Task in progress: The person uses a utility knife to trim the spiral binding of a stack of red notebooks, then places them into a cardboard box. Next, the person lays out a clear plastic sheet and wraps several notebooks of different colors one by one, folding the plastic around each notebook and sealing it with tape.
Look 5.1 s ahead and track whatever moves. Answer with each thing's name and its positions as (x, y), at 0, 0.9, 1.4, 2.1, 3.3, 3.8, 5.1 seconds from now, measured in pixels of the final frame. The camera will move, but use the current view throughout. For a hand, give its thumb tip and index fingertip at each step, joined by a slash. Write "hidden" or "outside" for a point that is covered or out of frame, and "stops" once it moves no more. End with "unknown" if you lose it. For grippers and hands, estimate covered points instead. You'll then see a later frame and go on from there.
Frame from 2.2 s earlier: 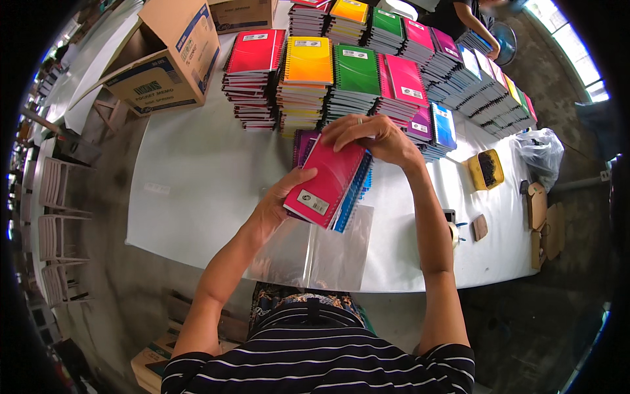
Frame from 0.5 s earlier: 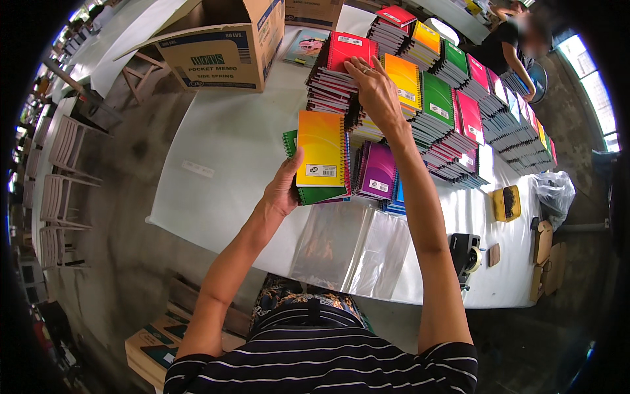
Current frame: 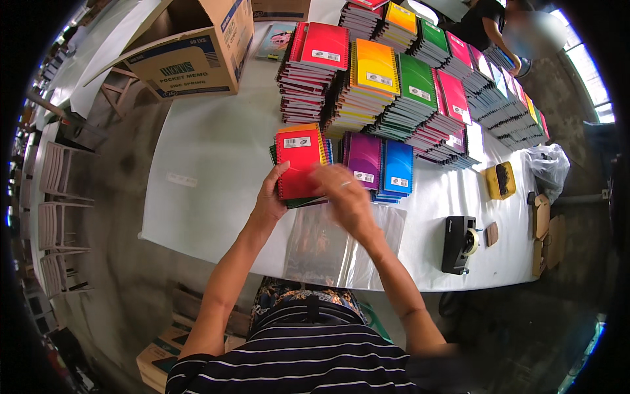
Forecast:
stack of assorted spiral notebooks: (301, 167) (335, 187) (375, 214) (402, 220) (359, 246) (358, 249) (347, 238)
yellow spiral notebook: (302, 131) (338, 149) hidden hidden hidden hidden hidden
red spiral notebook: (299, 164) (333, 157) hidden hidden hidden hidden hidden
purple spiral notebook: (363, 161) (341, 192) (393, 231) hidden hidden hidden hidden
blue spiral notebook: (398, 167) (398, 167) (380, 214) (412, 223) hidden hidden hidden
left hand: (282, 160)/(301, 157) (322, 184)/(331, 179) (342, 197)/(366, 207) (388, 216)/(394, 212) (344, 260)/(347, 226) (342, 255)/(347, 230) (317, 231)/(312, 215)
right hand: (329, 190)/(321, 169) (399, 179)/(421, 174) (401, 186)/(393, 167) (485, 187)/(481, 165) (352, 265)/(375, 234) (350, 261)/(375, 235) (387, 259)/(400, 261)

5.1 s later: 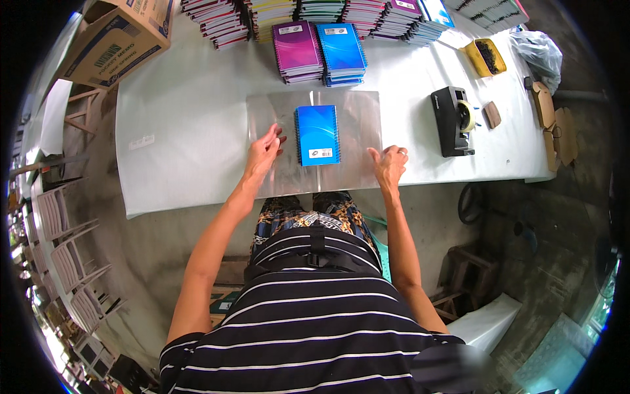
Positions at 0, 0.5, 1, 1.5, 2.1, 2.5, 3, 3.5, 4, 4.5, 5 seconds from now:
left hand: (280, 134)/(274, 123) (309, 143)/(305, 132) (283, 142)/(276, 130) (304, 130)/(287, 109) (314, 129)/(294, 110) (316, 136)/(294, 114) (323, 157)/(313, 140) (323, 150)/(319, 146) (316, 131)/(287, 120) (308, 134)/(287, 120) (303, 138)/(284, 121)
right hand: (373, 150)/(390, 151) (342, 131)/(343, 125) (378, 156)/(387, 157) (381, 155)/(383, 152) (320, 163)/(322, 149) (330, 143)/(326, 143) (336, 149)/(333, 146) (388, 149)/(386, 142) (348, 165)/(324, 156) (348, 162)/(323, 152) (344, 158)/(319, 150)

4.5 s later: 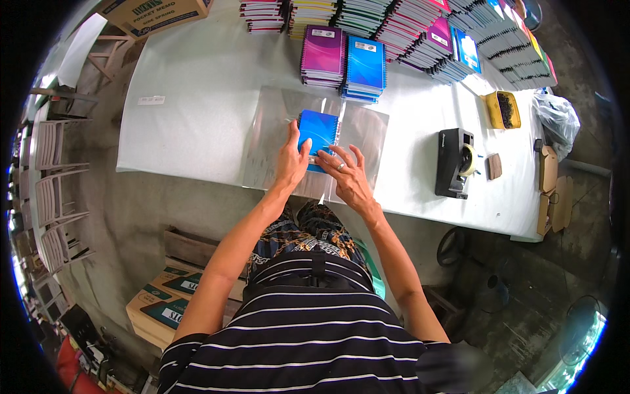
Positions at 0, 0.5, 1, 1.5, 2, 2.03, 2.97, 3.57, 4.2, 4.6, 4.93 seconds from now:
left hand: (309, 138)/(293, 119) (304, 141)/(289, 120) (262, 177)/(252, 156) (264, 172)/(254, 154) (260, 178)/(242, 149) (265, 181)/(250, 150) (302, 133)/(289, 126) (308, 138)/(288, 119) (295, 139)/(284, 121) (297, 136)/(292, 100) (306, 132)/(324, 136)
right hand: (341, 175)/(318, 159) (337, 170)/(315, 157) (323, 165)/(313, 159) (321, 163)/(314, 158) (309, 162)/(308, 160) (305, 160)/(306, 158) (299, 151)/(313, 138) (301, 152)/(317, 143) (299, 150)/(316, 141) (302, 150)/(307, 151) (301, 149)/(306, 148)

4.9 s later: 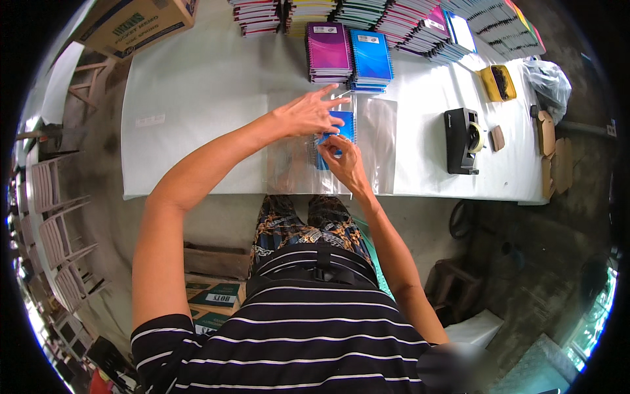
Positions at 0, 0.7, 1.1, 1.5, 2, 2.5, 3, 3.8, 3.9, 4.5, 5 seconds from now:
clear plastic sheet: (334, 141) (333, 141) (334, 140) (335, 142) (329, 141) (320, 140) (324, 140) (325, 143) (328, 144) stops
left hand: (321, 131)/(340, 132) (323, 132)/(341, 129) (330, 135)/(342, 131) (327, 136)/(347, 133) (320, 133)/(364, 99) (320, 119)/(366, 110) (311, 131)/(368, 112) (317, 128)/(365, 102) (322, 130)/(369, 103) (318, 138)/(365, 108) (320, 136)/(363, 99)
right hand: (320, 149)/(324, 146) (339, 166)/(328, 154) (345, 166)/(332, 158) (346, 169)/(331, 159) (336, 197)/(319, 187) (474, 163)/(474, 162) (477, 175)/(474, 170) (472, 184)/(480, 184) (471, 181)/(483, 180) (476, 184)/(473, 184) (437, 168)/(444, 171)

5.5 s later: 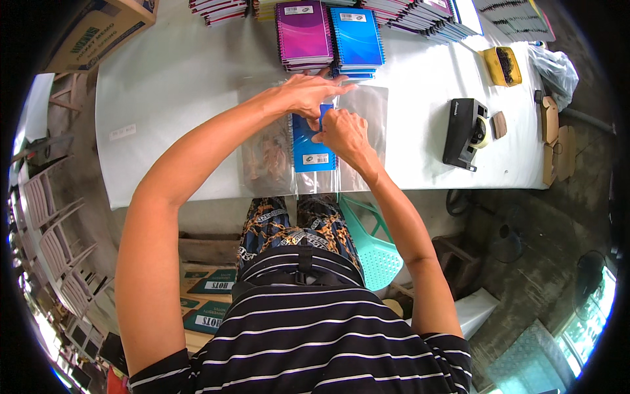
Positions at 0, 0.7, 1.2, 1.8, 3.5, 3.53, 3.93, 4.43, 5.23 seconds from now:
stack of assorted spiral notebooks: (314, 139) (313, 138) (353, 145) (351, 142) (353, 143) (353, 144) (351, 142) stops
clear plastic sheet: (314, 141) (313, 138) (350, 143) (347, 143) (350, 145) (350, 145) (347, 144) (344, 145) (349, 141)
left hand: (307, 121)/(356, 85) (300, 134)/(284, 122) (334, 155)/(331, 105) (322, 172)/(333, 148) (328, 158)/(355, 127) (327, 159)/(355, 128) (315, 155)/(351, 131) (314, 154)/(351, 131) (346, 148)/(365, 117)
right hand: (316, 138)/(328, 130) (314, 137)/(331, 117) (345, 165)/(373, 121) (350, 181)/(362, 145) (365, 143)/(354, 137) (370, 144)/(359, 138) (467, 155)/(464, 156) (460, 177)/(460, 180) (341, 157)/(337, 163)

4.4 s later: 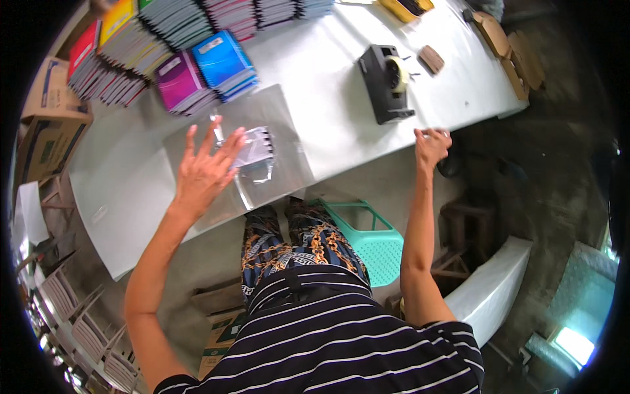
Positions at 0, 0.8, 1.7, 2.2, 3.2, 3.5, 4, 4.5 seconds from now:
stack of assorted spiral notebooks: (250, 148) (262, 143) (263, 138) (278, 134) (281, 134) stops
clear plastic sheet: (251, 151) (262, 145) (266, 140) (278, 134) (283, 133) stops
left hand: (231, 170)/(246, 136) (255, 153)/(262, 117) (260, 141)/(227, 96) (241, 130)/(232, 96) (266, 163)/(272, 139) (269, 165)/(271, 142) (277, 160)/(280, 140) (276, 162)/(276, 143)
right hand: (409, 129)/(413, 132) (262, 163)/(265, 170) (280, 156)/(285, 123) (316, 146)/(308, 133) (324, 134)/(323, 119) (300, 164)/(296, 137) (295, 167)/(297, 146) (297, 156)/(296, 138)

